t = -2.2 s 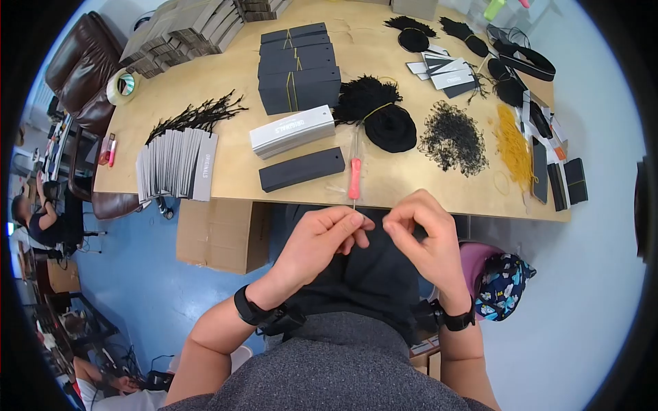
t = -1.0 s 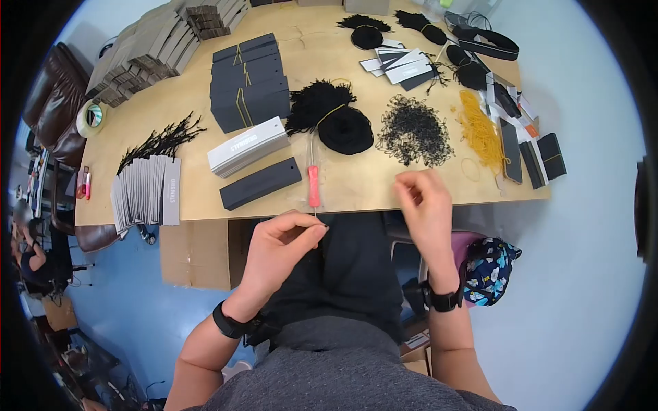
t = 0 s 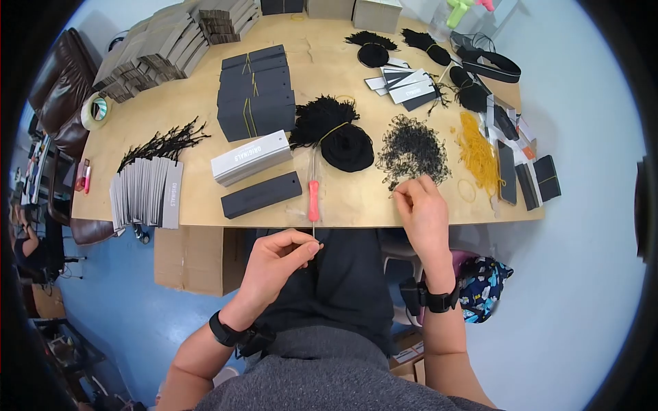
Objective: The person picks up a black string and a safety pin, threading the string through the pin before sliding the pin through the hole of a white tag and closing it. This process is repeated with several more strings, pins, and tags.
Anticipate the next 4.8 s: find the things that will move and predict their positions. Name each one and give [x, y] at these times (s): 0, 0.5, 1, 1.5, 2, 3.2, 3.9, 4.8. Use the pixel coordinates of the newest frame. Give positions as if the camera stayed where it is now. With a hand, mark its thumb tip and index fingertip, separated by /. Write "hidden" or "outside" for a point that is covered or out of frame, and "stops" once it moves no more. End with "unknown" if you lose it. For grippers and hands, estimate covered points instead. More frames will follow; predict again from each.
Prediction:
small black safety pin: [394, 190] [353, 230] [319, 244] [322, 241] [311, 251] [309, 246] [317, 244] hidden
right hand: [399, 196]/[403, 193] [356, 226]/[353, 234] [324, 243]/[324, 257] [331, 248]/[330, 241] [318, 259]/[321, 255] [321, 254]/[317, 244] [325, 249]/[328, 245] [328, 261]/[329, 214]

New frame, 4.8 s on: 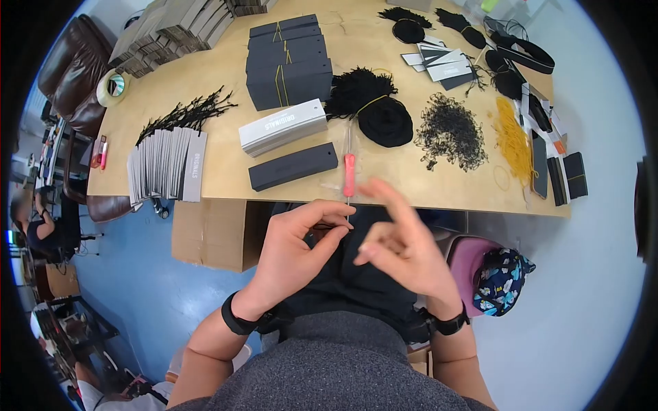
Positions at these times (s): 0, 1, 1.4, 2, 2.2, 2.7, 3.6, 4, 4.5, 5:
black string: [355, 234] [357, 244] [357, 245] [363, 249] [355, 242] [359, 229] [348, 246] [359, 257] [342, 263] [377, 239]
white paper tag: [281, 121] [294, 163] [294, 159] [317, 235] [322, 233] [324, 220] [316, 254] [312, 259] [314, 254] [302, 254]
black paper tag: [293, 164] [304, 167] [309, 169] hidden hidden hidden hidden hidden hidden hidden
left hand: [342, 230]/[349, 210] [304, 171]/[301, 148] [304, 166]/[300, 144] [329, 243]/[332, 217] [334, 235]/[336, 220] [340, 229]/[347, 216] [327, 263]/[340, 246] [329, 263]/[340, 246] [332, 252]/[341, 238] [311, 259]/[332, 235]
right hand: [366, 241]/[369, 189] [364, 252]/[366, 251] [365, 257]/[368, 256] [370, 257]/[371, 256] [361, 250]/[362, 250] [370, 228]/[367, 232] [362, 240]/[355, 227] [378, 247]/[368, 262] [337, 266]/[340, 257] [416, 216]/[421, 215]

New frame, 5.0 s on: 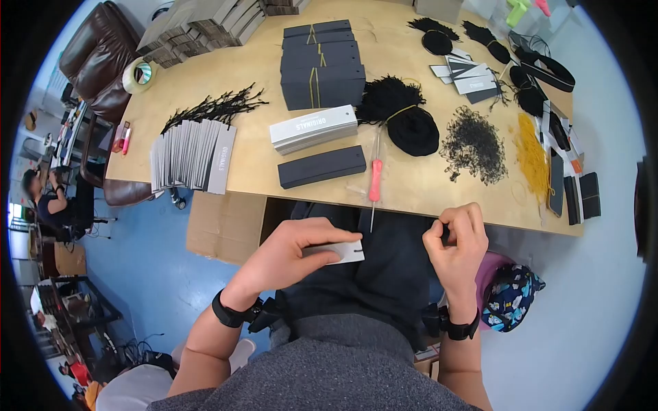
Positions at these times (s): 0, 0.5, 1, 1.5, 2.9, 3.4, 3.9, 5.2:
black string: [399, 245] [241, 79] [241, 111] stops
white paper tag: [325, 254] [222, 124] [221, 151] [220, 157] stops
black string: hidden hidden hidden [419, 142] [387, 222] [389, 223] [386, 228] [387, 228]
left hand: [334, 259]/[357, 237] [225, 127]/[225, 89] [209, 150]/[208, 120] [354, 215]/[371, 202] [377, 232]/[383, 231] [385, 230]/[390, 230] [378, 234]/[380, 236] [379, 233]/[382, 224]
right hand: [438, 224]/[443, 223] [396, 258]/[402, 232] [408, 206]/[412, 196] [421, 148]/[425, 142] [398, 218]/[400, 214] [400, 221]/[399, 215] [396, 226]/[395, 214] [399, 226]/[404, 222]

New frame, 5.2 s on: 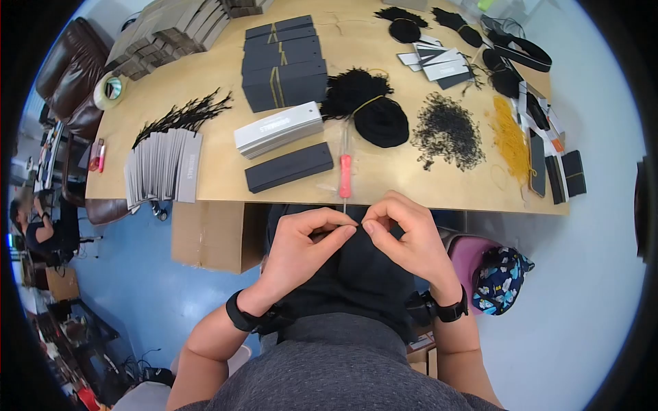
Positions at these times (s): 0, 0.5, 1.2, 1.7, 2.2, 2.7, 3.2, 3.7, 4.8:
black string: [359, 225] [348, 219] [352, 221] [352, 215] [350, 213] [351, 211] [350, 219] [355, 217] hidden
small black safety pin: hidden hidden [441, 166] [370, 213] [360, 217] [356, 207] [355, 214] [354, 221] [350, 225]
left hand: [351, 230]/[354, 221] [344, 220]/[347, 219] [347, 221]/[350, 219] [348, 220]/[351, 216] [344, 217]/[347, 214] [343, 214]/[347, 213] [341, 219]/[348, 214] [344, 227]/[350, 214] [347, 229]/[345, 225]
right hand: [371, 222]/[375, 217] [437, 167]/[438, 164] [444, 170]/[447, 168] [379, 206]/[383, 204] [368, 213]/[371, 213] [363, 224]/[368, 198] [369, 218]/[371, 212] [358, 231]/[364, 224] [358, 231]/[358, 222]

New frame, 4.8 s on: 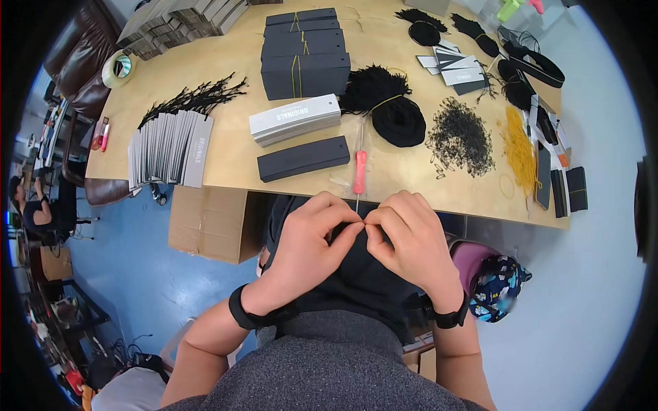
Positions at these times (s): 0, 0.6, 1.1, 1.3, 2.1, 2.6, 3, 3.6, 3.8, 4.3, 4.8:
black string: hidden [366, 216] [371, 220] [371, 220] [367, 221] [365, 218] [369, 218] [380, 220] [380, 221] [366, 225] [366, 234]
small black safety pin: [364, 222] [367, 217] [374, 217] [372, 218] [367, 220] [366, 217] [371, 216] [403, 222] hidden hidden hidden
white paper tag: [294, 113] [294, 113] [294, 113] [294, 113] [294, 113] [294, 113] [294, 113] [294, 113] [294, 113] [300, 110] [307, 152]
left hand: [361, 226]/[359, 221] [358, 219]/[364, 214] [358, 220]/[368, 215] [360, 220]/[368, 215] [359, 225]/[360, 220] [358, 221]/[360, 218] [360, 223]/[366, 217] [333, 225]/[345, 219] [343, 223]/[354, 209] [308, 113]/[308, 89] [315, 159]/[315, 137]
right hand: [372, 229]/[373, 219] [373, 225]/[377, 218] [382, 221]/[388, 216] [383, 221]/[387, 216] [376, 225]/[377, 218] [373, 225]/[379, 216] [381, 224]/[381, 216] [418, 222]/[421, 215] [414, 221]/[420, 192] [377, 230]/[377, 227] [375, 243]/[377, 238]

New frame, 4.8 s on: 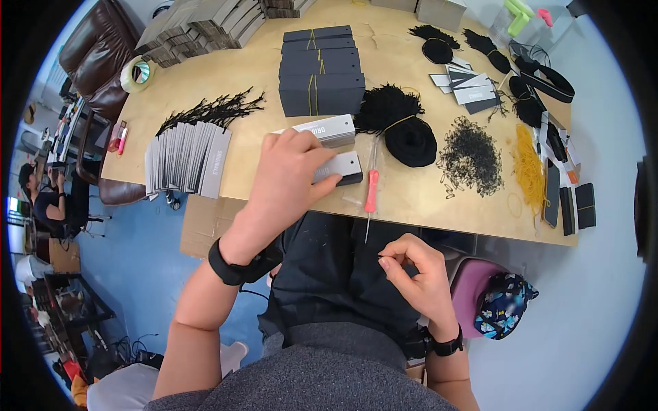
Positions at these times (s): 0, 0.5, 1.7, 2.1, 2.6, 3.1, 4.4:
black string: [375, 251] [383, 258] [375, 257] [373, 249] [363, 262] [366, 269] [413, 258]
white paper tag: [322, 170] [328, 193] [345, 238] [346, 241] [332, 260] [323, 256] [336, 277]
black paper tag: [334, 181] [330, 196] hidden hidden hidden hidden hidden
left hand: [329, 177]/[330, 156] [334, 206]/[334, 180] [355, 245]/[360, 231] [353, 247]/[359, 235] [344, 267]/[353, 255] [338, 256]/[345, 248] [342, 281]/[367, 259]
right hand: [383, 260]/[386, 256] [393, 266]/[396, 262] [382, 260]/[378, 265] [380, 248]/[375, 255] [383, 249]/[373, 238] [379, 256]/[382, 282] [451, 227]/[447, 231]

